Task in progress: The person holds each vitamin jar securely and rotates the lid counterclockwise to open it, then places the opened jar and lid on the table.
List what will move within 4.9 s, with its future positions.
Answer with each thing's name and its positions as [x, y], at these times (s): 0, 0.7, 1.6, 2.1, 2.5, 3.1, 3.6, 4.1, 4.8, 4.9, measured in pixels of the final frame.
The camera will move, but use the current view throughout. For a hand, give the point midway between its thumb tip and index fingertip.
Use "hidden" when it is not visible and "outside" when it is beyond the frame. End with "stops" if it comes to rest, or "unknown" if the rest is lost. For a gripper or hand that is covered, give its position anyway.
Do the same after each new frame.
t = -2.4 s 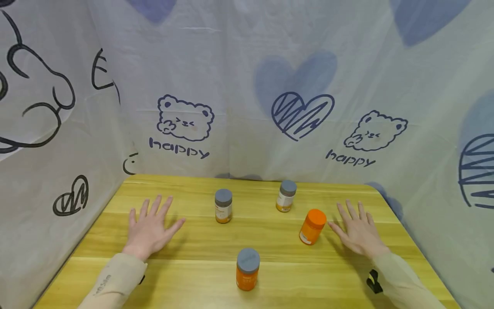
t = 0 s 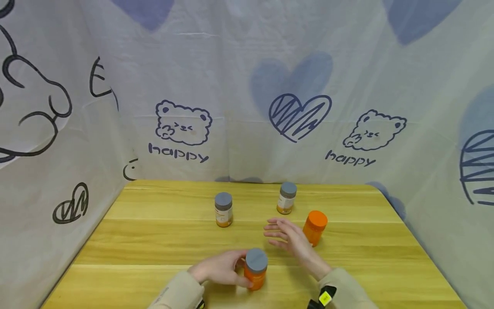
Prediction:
orange vitamin jar with gray lid: [255, 270] [264, 258] [258, 248] [259, 240] [257, 238] [255, 239] [254, 238] [254, 237] [254, 242] [254, 243]
left hand: [255, 266] [266, 256] [261, 243] [259, 243] [254, 239] [252, 237] [251, 235] [252, 236] [251, 245] [251, 246]
right hand: [270, 217] [278, 215] [273, 214] [267, 216] [261, 217] [256, 219] [255, 219] [257, 222] [254, 228] [253, 229]

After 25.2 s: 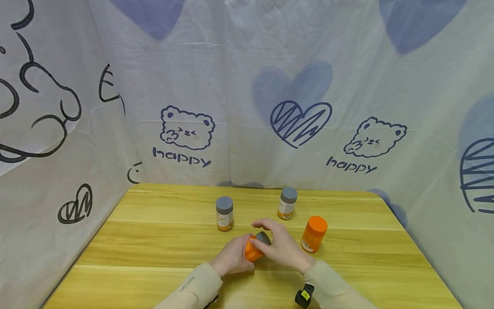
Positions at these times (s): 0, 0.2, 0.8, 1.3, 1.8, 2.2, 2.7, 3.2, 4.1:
right hand: [249, 229] [251, 226] [255, 227] [255, 232] [254, 234] [255, 234] [254, 235] [254, 236] [254, 239]

